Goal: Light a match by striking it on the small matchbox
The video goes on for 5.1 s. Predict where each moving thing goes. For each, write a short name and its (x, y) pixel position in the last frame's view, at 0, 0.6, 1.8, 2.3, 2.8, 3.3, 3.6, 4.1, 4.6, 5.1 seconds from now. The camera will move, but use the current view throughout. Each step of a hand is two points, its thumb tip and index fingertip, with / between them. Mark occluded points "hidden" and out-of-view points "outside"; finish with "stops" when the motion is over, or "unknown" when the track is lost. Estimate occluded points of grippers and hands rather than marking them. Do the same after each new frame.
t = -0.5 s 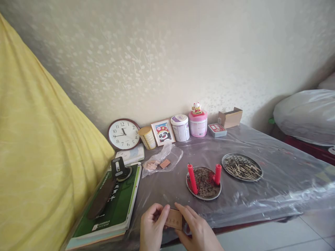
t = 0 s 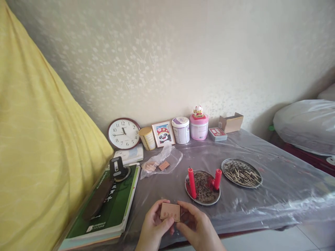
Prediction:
small brown matchbox: (170, 212) (169, 212) (169, 213) (170, 215) (165, 211) (157, 205) (163, 208) (164, 216) (176, 211) (176, 211)
wooden matchstick: hidden hidden hidden hidden (179, 215) (181, 214) (181, 210) stops
left hand: (173, 216)/(169, 203) (170, 215)/(167, 204) (173, 211)/(170, 202) (174, 211)/(171, 203) (169, 207)/(165, 200) (158, 201)/(153, 193) (165, 204)/(161, 195) (163, 208)/(169, 201) (172, 217)/(174, 204) (173, 220)/(176, 206)
right hand: (178, 225)/(175, 205) (182, 210)/(181, 205) (183, 225)/(178, 227) (186, 218)/(180, 224) (186, 217)/(182, 223) (186, 216)/(181, 221) (181, 210)/(179, 218) (181, 210)/(179, 216) (183, 208)/(180, 215) (184, 210)/(181, 216)

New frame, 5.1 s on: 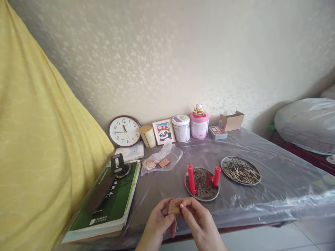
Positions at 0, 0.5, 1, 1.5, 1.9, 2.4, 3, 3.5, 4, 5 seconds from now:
small brown matchbox: (175, 206) (176, 207) (167, 201) (166, 200) (167, 201) (169, 204) (171, 206) (171, 207) (151, 193) (147, 191)
wooden matchstick: (182, 206) (182, 206) (186, 195) (186, 197) (187, 197) (185, 198) (183, 203) (181, 205) (184, 197) (187, 196)
left hand: (173, 215)/(176, 202) (174, 214)/(177, 203) (166, 206)/(171, 197) (161, 204)/(169, 195) (162, 206)/(170, 196) (165, 209)/(173, 198) (168, 216)/(175, 203) (168, 215)/(174, 203) (146, 199)/(152, 198) (146, 194)/(149, 187)
right hand: (183, 205)/(180, 211) (182, 206)/(181, 212) (187, 199)/(185, 199) (185, 201)/(182, 199) (188, 200)/(184, 198) (190, 197)/(187, 199) (187, 203)/(184, 205) (187, 210)/(182, 210) (190, 196)/(187, 198) (194, 194)/(192, 202)

